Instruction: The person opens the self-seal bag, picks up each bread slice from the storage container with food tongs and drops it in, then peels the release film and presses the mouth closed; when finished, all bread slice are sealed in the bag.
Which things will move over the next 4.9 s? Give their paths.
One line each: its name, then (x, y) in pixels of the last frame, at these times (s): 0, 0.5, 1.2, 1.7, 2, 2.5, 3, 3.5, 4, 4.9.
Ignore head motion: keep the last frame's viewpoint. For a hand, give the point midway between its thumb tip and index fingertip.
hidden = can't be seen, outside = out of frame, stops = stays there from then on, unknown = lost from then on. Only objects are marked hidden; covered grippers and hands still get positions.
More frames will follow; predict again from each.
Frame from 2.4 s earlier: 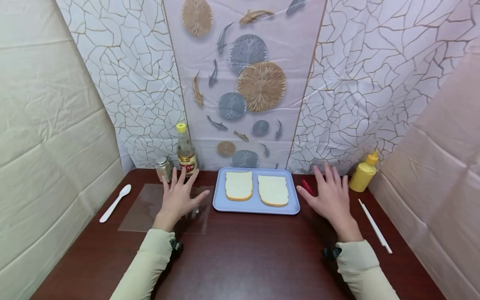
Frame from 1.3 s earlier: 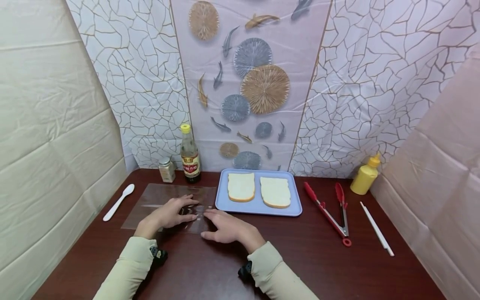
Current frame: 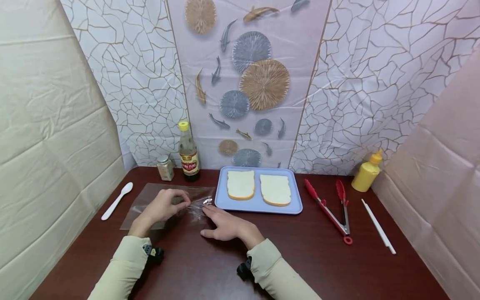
clear plastic self-seal bag: (168, 206) (175, 193) (171, 200) stops
red-tipped metal food tongs: (335, 209) (335, 209) (335, 209) (335, 209) (335, 209) (335, 209) (338, 205) (335, 202) (306, 205) (289, 209)
left hand: (195, 202) (187, 180) (192, 194) (192, 195) (192, 195) (192, 195) (194, 197) stops
right hand: (207, 218) (208, 214) (209, 211) (269, 199) (319, 193) (341, 203) (340, 207) (336, 204) (310, 203) (294, 209)

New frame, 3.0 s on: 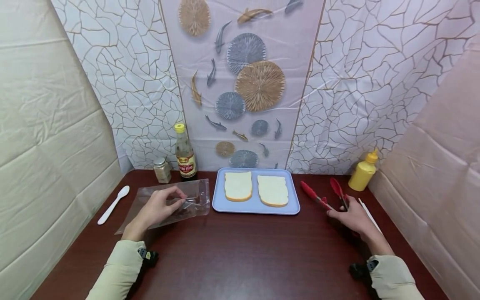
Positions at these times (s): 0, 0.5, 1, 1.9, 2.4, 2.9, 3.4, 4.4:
red-tipped metal food tongs: (335, 205) (331, 202) (302, 206) (286, 209) (288, 208) (292, 204) (292, 198) (258, 206)
white bread slice: (272, 190) (272, 190) (272, 190) (272, 190) (273, 188) (273, 187) (270, 181) (230, 196)
right hand: (337, 207) (333, 204) (307, 203) (291, 210) (293, 210) (296, 211) (298, 199) (268, 205)

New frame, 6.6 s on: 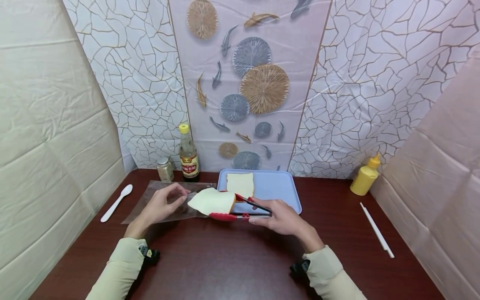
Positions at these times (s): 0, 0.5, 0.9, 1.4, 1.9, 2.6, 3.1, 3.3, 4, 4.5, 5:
red-tipped metal food tongs: (245, 208) (244, 209) (238, 210) (233, 210) (223, 210) (220, 209) (215, 208) (214, 209) (216, 206) (220, 205) (214, 212)
white bread slice: (212, 203) (210, 201) (205, 203) (201, 204) (195, 204) (194, 203) (191, 202) (190, 204) (192, 200) (194, 199) (190, 208)
right hand: (254, 207) (252, 208) (247, 209) (243, 208) (234, 207) (230, 206) (225, 205) (225, 205) (226, 204) (230, 203) (227, 208)

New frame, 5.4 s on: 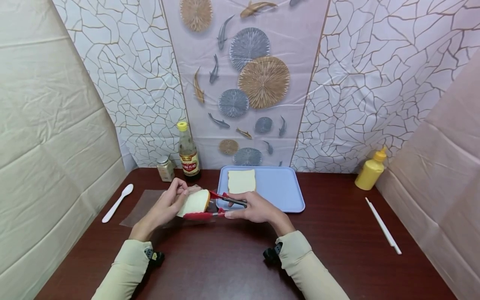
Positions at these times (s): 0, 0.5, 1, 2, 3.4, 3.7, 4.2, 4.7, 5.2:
red-tipped metal food tongs: (218, 207) (212, 210) (215, 207) (211, 209) (215, 207) (215, 208) (232, 202) (252, 197) (255, 196)
left hand: (194, 190) (196, 191) (202, 194) (202, 192) (200, 200) (201, 200) (199, 198) (199, 194) (198, 194)
right hand: (231, 203) (223, 206) (227, 203) (220, 206) (226, 204) (226, 203) (241, 201) (261, 196) (262, 196)

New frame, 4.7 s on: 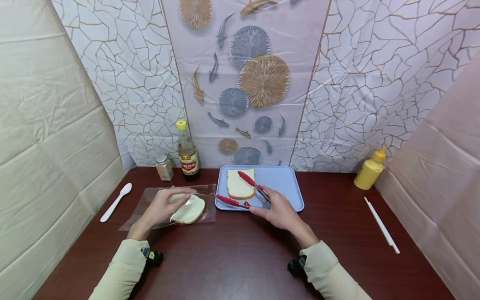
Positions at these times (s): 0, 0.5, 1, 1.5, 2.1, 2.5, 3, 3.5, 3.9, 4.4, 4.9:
red-tipped metal food tongs: (251, 197) (254, 196) (258, 197) (282, 201) (272, 195) (275, 193) (267, 196) (265, 203) (261, 208) (254, 209) (243, 207)
white bread slice: (241, 184) (241, 184) (243, 183) (250, 181) (250, 181) (250, 181) (237, 186) (230, 198) (227, 205) (218, 206) (209, 205)
right hand: (260, 195) (261, 196) (267, 199) (291, 203) (281, 198) (282, 195) (277, 197) (274, 203) (271, 207) (265, 209) (254, 206)

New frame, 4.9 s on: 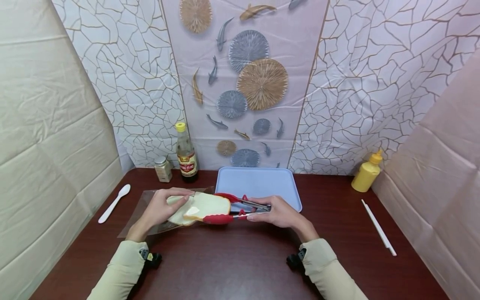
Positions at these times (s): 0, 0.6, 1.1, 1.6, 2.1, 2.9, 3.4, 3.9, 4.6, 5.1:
red-tipped metal food tongs: (241, 208) (234, 207) (227, 209) (224, 208) stops
white bread slice: (182, 213) (182, 213) (179, 218) (179, 218) (180, 218) (180, 219) (177, 220) (179, 219) (178, 222) (176, 222)
white bread slice: (208, 207) (201, 205) (196, 208) (194, 206) (194, 205) (195, 203) (192, 207) stops
right hand: (252, 207) (244, 205) (238, 207) (234, 206) stops

